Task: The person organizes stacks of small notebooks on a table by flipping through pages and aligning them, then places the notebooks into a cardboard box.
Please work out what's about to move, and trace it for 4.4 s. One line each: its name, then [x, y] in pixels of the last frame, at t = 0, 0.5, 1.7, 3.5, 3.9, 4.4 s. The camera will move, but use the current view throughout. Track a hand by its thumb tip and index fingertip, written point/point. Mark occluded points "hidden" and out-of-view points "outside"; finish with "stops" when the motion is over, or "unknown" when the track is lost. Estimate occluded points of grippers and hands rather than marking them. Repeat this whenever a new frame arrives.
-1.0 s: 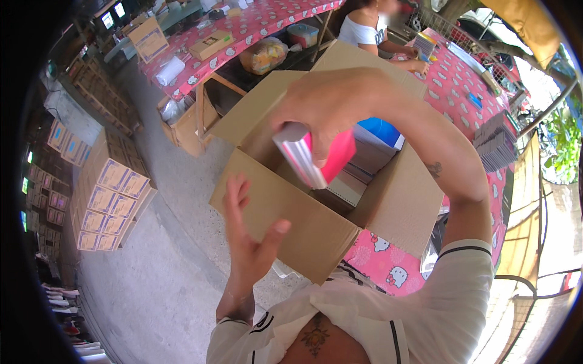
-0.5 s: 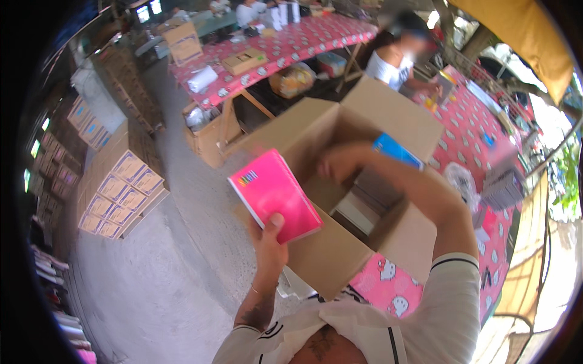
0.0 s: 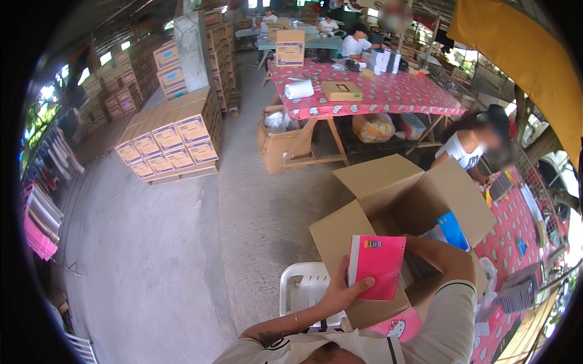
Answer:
stack of pink spiral notebooks: [376, 267] [378, 258] [375, 255] [349, 267] [352, 264] [359, 258]
left hand: [372, 277]/[362, 257] [370, 268]/[361, 253] [371, 264]/[362, 253] [344, 277]/[341, 263] [347, 276]/[345, 262] [356, 268]/[353, 254]

